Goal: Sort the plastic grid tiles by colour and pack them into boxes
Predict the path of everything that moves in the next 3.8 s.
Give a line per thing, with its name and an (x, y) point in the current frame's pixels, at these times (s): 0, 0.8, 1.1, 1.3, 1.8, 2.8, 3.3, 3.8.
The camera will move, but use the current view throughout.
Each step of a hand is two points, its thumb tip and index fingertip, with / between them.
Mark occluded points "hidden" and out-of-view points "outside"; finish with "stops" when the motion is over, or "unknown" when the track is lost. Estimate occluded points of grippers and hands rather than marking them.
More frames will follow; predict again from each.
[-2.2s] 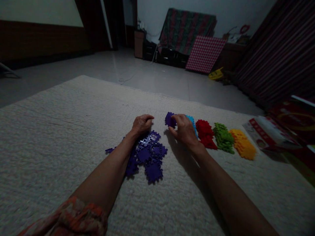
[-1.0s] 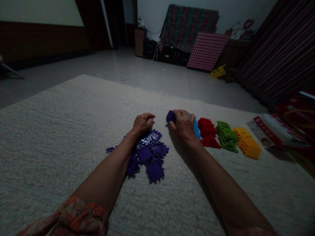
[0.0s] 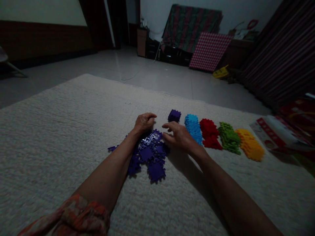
purple grid tile: (157, 135) (167, 131) (167, 132) (167, 131) (165, 131) hidden hidden hidden
purple window tile: hidden hidden hidden hidden hidden hidden (171, 130) (177, 111)
pile of purple tiles: (149, 156) (149, 156) (149, 156) (149, 156) (149, 156) (153, 144) (157, 148) (157, 148)
left hand: (152, 119)/(156, 117) (152, 119)/(156, 117) (152, 119)/(157, 117) (151, 116)/(153, 113) (143, 108)/(145, 104) (143, 128)/(147, 125) (152, 116)/(155, 118) (153, 119)/(155, 119)
right hand: (165, 133)/(162, 128) (169, 133)/(168, 128) (167, 135)/(166, 128) (167, 136)/(165, 129) (165, 135)/(165, 129) (156, 164)/(151, 153) (170, 137)/(169, 127) (176, 114)/(176, 107)

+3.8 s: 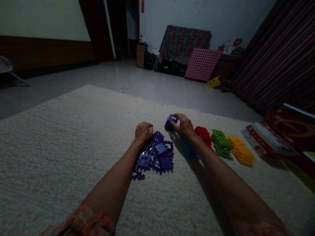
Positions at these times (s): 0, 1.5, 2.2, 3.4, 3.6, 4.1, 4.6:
purple grid tile: hidden hidden (159, 157) (167, 142) (167, 134) (168, 126) (168, 126)
pile of purple tiles: (155, 155) (149, 165) (148, 169) stops
left hand: (151, 127)/(153, 127) (155, 136)/(162, 136) (151, 129)/(152, 127) stops
right hand: (172, 122)/(172, 116) (161, 152)/(158, 145) (155, 162)/(154, 153) (169, 146)/(165, 141) (169, 139)/(165, 131) (168, 131)/(166, 124) (170, 132)/(166, 125)

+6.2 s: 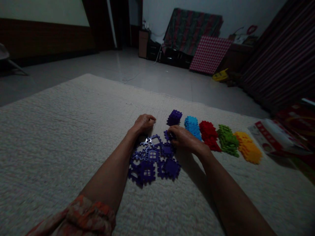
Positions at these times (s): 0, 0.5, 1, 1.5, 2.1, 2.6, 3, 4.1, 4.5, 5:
purple cut-out tile: (169, 135) (171, 121) (171, 120) (171, 121) (173, 121) hidden hidden hidden hidden hidden
purple open frame tile: (156, 141) (156, 141) (156, 141) (156, 141) (157, 138) (164, 127) (170, 123) (172, 122) stops
right hand: (174, 141)/(167, 135) (171, 127)/(171, 117) (172, 126)/(171, 116) (173, 127)/(171, 117) (157, 137)/(157, 136) (168, 125)/(167, 124) (175, 123)/(174, 122) (175, 123)/(177, 122) (169, 142)/(166, 135) (168, 153)/(164, 143)

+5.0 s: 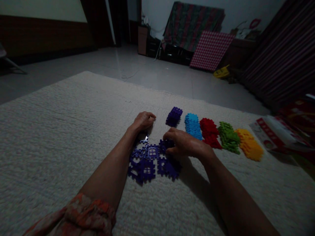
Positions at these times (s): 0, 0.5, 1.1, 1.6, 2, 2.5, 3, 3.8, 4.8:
purple open frame tile: (166, 145) (168, 129) (169, 135) (168, 135) (170, 123) (171, 129) (171, 129) (171, 120) (173, 119)
right hand: (168, 151)/(164, 141) (172, 130)/(171, 129) (172, 141)/(168, 132) (164, 136)/(169, 131) (166, 125)/(169, 117) (171, 129)/(171, 122) (175, 125)/(174, 124) (172, 122)/(171, 119) (151, 172)/(152, 149)

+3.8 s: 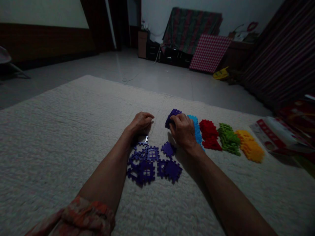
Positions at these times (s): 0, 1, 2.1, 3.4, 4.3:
solid purple tile: (173, 170) hidden (171, 147) (174, 124) (171, 123)
right hand: (171, 124)/(170, 121) (151, 174)/(152, 151) (168, 154)/(168, 139) (179, 129)/(173, 121) (175, 125)/(171, 121)

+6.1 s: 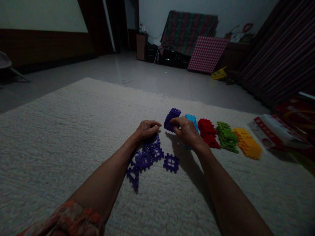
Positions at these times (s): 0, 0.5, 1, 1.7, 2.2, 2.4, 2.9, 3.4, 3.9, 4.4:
purple open frame tile: hidden hidden hidden (154, 139) (154, 139) (154, 139) (155, 139) (156, 138) (169, 126) (169, 126)
left hand: (158, 128)/(161, 127) (158, 128)/(161, 127) (157, 126)/(161, 125) (156, 127)/(161, 125) (156, 124)/(160, 123) (156, 125)/(160, 123) (154, 122)/(158, 120) (155, 123)/(158, 120) stops
right hand: (175, 126)/(169, 123) (172, 126)/(166, 123) (171, 125)/(168, 120) (172, 126)/(169, 119) (162, 133)/(159, 130) (158, 143)/(154, 132) (157, 143)/(156, 136) (159, 137)/(160, 135) (173, 124)/(174, 124) (174, 125)/(173, 126)

